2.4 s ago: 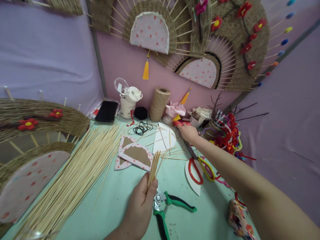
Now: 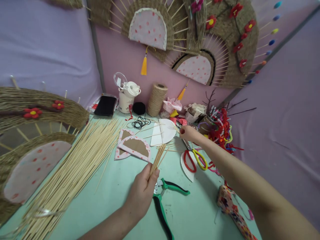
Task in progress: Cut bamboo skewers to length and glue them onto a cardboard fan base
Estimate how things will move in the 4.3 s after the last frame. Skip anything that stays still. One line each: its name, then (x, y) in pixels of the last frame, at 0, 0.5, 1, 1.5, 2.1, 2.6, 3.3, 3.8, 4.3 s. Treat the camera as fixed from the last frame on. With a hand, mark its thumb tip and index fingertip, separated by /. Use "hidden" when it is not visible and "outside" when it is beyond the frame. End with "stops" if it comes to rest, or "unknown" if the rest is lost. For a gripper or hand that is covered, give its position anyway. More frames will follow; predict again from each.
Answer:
bundle of cut bamboo skewers: (157, 162) (157, 162) (155, 160) (153, 158) (152, 159) (161, 165) (166, 170) stops
small bunch of bamboo offcuts: (170, 147) (169, 145) (166, 148) (162, 151) (178, 136) (158, 131) (153, 124) (157, 125) (152, 119)
left hand: (158, 169)/(156, 179) (158, 170)/(156, 180) (157, 168)/(155, 177) (155, 166)/(153, 175) (154, 165)/(153, 173) (159, 172)/(155, 183) (161, 176)/(155, 187) stops
right hand: (182, 136)/(181, 136) (176, 143)/(174, 144) (172, 156)/(163, 146) (166, 150)/(165, 150) (176, 135)/(175, 136) (161, 136)/(160, 138) (155, 130)/(157, 130) (165, 129)/(165, 133) (152, 125)/(156, 124)

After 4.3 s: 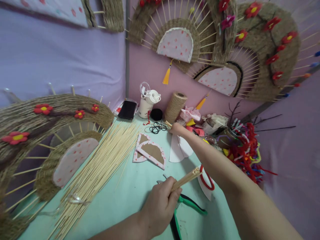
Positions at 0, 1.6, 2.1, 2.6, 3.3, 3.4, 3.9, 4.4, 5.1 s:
bundle of cut bamboo skewers: (183, 181) (185, 182) (185, 180) (184, 179) (182, 177) (180, 178) (180, 178) (180, 178) (178, 175)
small bunch of bamboo offcuts: (170, 125) (166, 138) (158, 126) (151, 113) (176, 112) (166, 121) (184, 127) (177, 123) (181, 126)
left hand: (179, 187)/(173, 196) (179, 189)/(172, 197) (178, 187)/(173, 195) (178, 187)/(173, 194) (177, 185)/(172, 194) (177, 184)/(172, 193) (178, 184)/(173, 195) (177, 184)/(172, 194) (177, 181)/(172, 191)

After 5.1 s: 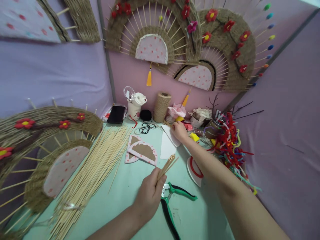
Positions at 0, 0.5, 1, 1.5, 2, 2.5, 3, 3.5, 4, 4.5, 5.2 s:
bundle of cut bamboo skewers: (165, 168) (153, 162) (151, 177) (150, 187) (150, 191) (153, 191) (155, 195) (154, 199) (153, 199) (155, 202) (155, 204)
small bunch of bamboo offcuts: (169, 124) (172, 130) stops
right hand: (173, 128)/(171, 127) (153, 171)/(147, 150) (145, 182)/(141, 175) (148, 189)/(142, 178) (147, 193)/(141, 176) (149, 192)/(144, 176) (151, 197)/(144, 182) (152, 203)/(143, 185) (149, 202)/(140, 187) (149, 210)/(141, 194) (149, 217)/(140, 199)

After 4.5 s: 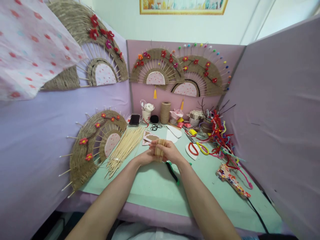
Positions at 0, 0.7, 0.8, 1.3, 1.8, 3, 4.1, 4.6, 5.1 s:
left hand: (164, 160)/(166, 159) (164, 161)/(166, 160) (164, 161)/(166, 160) (164, 161)/(166, 159) (164, 163)/(166, 158) (165, 163)/(169, 162) (167, 161)/(169, 162) (167, 161)/(170, 164) (167, 158)/(170, 160)

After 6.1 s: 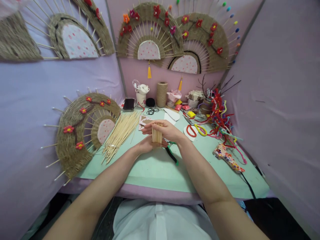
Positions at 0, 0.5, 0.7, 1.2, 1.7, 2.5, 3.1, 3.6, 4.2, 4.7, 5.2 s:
green and black pruning shears: (167, 147) (167, 147) (167, 147) (167, 147) (167, 147) (167, 147) (167, 147) (167, 147) (178, 136) (180, 131) (174, 130)
right hand: (152, 125)/(146, 127) (153, 125)/(148, 128) (152, 126)/(148, 130) (150, 127)/(146, 133) (150, 129)/(143, 131) (149, 128)/(144, 135) (163, 136)/(156, 128) (168, 156)/(176, 132) (179, 148)/(183, 133) (191, 147)/(183, 125) (188, 147)/(180, 127)

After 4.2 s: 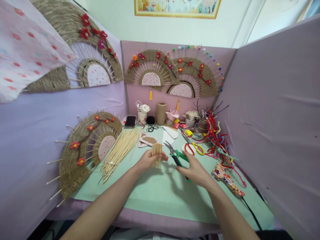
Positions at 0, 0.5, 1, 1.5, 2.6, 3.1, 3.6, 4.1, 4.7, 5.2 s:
green and black pruning shears: (175, 155) (176, 150) (171, 150) (169, 149) (170, 149) (168, 148) stops
right hand: (178, 167)/(182, 151) (189, 166)/(181, 144) (186, 166)/(178, 145) (186, 164)/(175, 144) (188, 160)/(175, 144) (186, 157)/(177, 148) (186, 155)/(178, 149) (185, 156)/(174, 145) (186, 156)/(176, 149) (185, 155)/(177, 148)

